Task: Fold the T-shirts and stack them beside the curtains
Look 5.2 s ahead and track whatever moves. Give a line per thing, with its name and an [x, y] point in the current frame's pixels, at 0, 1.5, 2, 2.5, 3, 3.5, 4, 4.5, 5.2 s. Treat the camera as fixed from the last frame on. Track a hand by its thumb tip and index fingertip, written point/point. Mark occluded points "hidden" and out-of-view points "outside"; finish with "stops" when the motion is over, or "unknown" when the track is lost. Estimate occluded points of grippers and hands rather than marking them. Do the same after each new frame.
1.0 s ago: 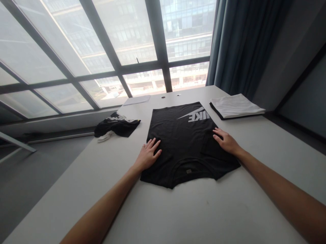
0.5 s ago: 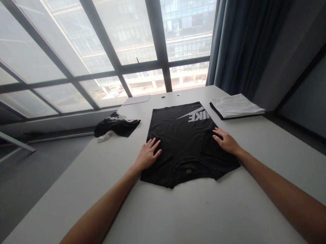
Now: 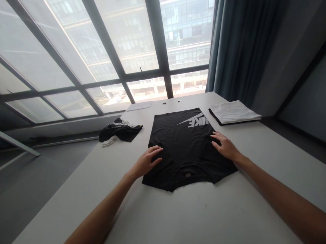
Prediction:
black Nike T-shirt: [183, 146] [184, 145] [185, 147] [185, 150] [184, 144] [183, 143] [183, 143] [183, 141] [183, 137]
left hand: [162, 158]/[164, 149] [155, 180]/[160, 175] [153, 186]/[158, 184] [151, 181]/[150, 182] [158, 150]/[156, 150] [149, 150]/[148, 151] [150, 156]/[147, 159] [149, 149]/[146, 148] [152, 140]/[149, 139]
right hand: [213, 141]/[209, 136] [227, 168]/[222, 169] [232, 176]/[229, 177] unknown

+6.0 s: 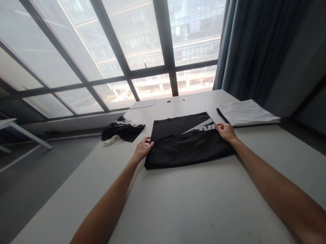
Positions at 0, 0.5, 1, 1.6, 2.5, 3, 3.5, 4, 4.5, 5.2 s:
left hand: [153, 142]/[151, 139] [148, 162]/[147, 157] [149, 168]/[146, 159] [148, 169]/[148, 160] [151, 170]/[149, 158] [163, 155]/[164, 147] [175, 151]/[172, 144] stops
right hand: [216, 126]/[217, 126] [229, 145]/[229, 143] [231, 150]/[230, 145] [232, 154]/[230, 149] [233, 155]/[231, 148] [212, 146]/[210, 141] [203, 144]/[204, 136] [205, 139]/[206, 132] [207, 137]/[206, 131] [205, 140]/[207, 133]

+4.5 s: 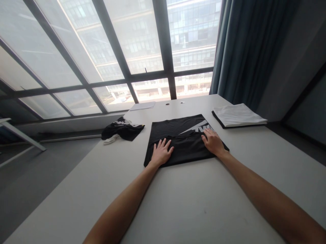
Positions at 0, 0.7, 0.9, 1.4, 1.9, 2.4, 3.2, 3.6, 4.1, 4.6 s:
right hand: [203, 136]/[202, 130] [201, 139]/[203, 133] [201, 139]/[203, 134] [202, 139]/[203, 134] [201, 139]/[203, 135] [201, 138]/[202, 134] [202, 140]/[203, 136] [190, 147]/[189, 139] [187, 155]/[183, 145] [187, 154]/[184, 145]

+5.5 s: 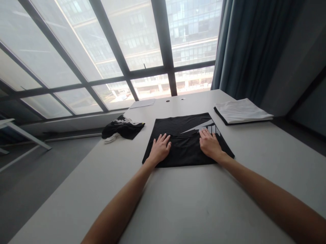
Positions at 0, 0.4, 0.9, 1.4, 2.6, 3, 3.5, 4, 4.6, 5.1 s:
black Nike T-shirt: [185, 140] [185, 140] [185, 140] [185, 142] [188, 163] [187, 151] stops
right hand: [201, 139]/[199, 132] [203, 139]/[204, 133] [220, 133]/[216, 129] [232, 160]/[224, 155] [251, 147]/[245, 141] [217, 129]/[215, 128] [215, 127]/[213, 127] [199, 133]/[198, 129] [198, 138]/[198, 130] [207, 135]/[209, 129]

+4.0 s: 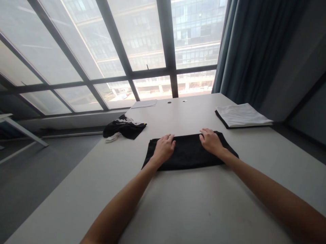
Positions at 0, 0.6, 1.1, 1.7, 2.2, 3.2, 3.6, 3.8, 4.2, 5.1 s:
left hand: [174, 142]/[173, 135] [187, 152]/[186, 144] [186, 150]/[185, 143] [173, 143]/[171, 137] [177, 146]/[174, 139] [183, 147]/[179, 139] [190, 144]/[186, 136] [193, 145]/[189, 138] stops
right hand: [201, 136]/[200, 132] [199, 140]/[199, 133] [208, 138]/[210, 133] [207, 138]/[209, 133] [201, 139]/[202, 133] [199, 142]/[200, 136] [199, 142]/[199, 136] [199, 142]/[200, 136] [192, 147]/[190, 139] [210, 136]/[209, 131]

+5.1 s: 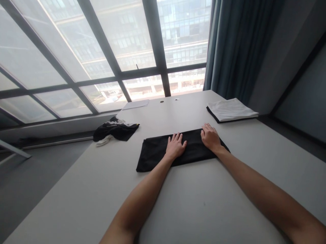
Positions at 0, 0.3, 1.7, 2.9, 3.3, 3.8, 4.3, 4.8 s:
left hand: [186, 141]/[183, 134] [186, 141]/[183, 134] [184, 155]/[182, 144] [179, 155]/[177, 145] unknown
right hand: [202, 131]/[201, 127] [199, 133]/[201, 128] [202, 134]/[204, 130] [181, 152]/[181, 143] unknown

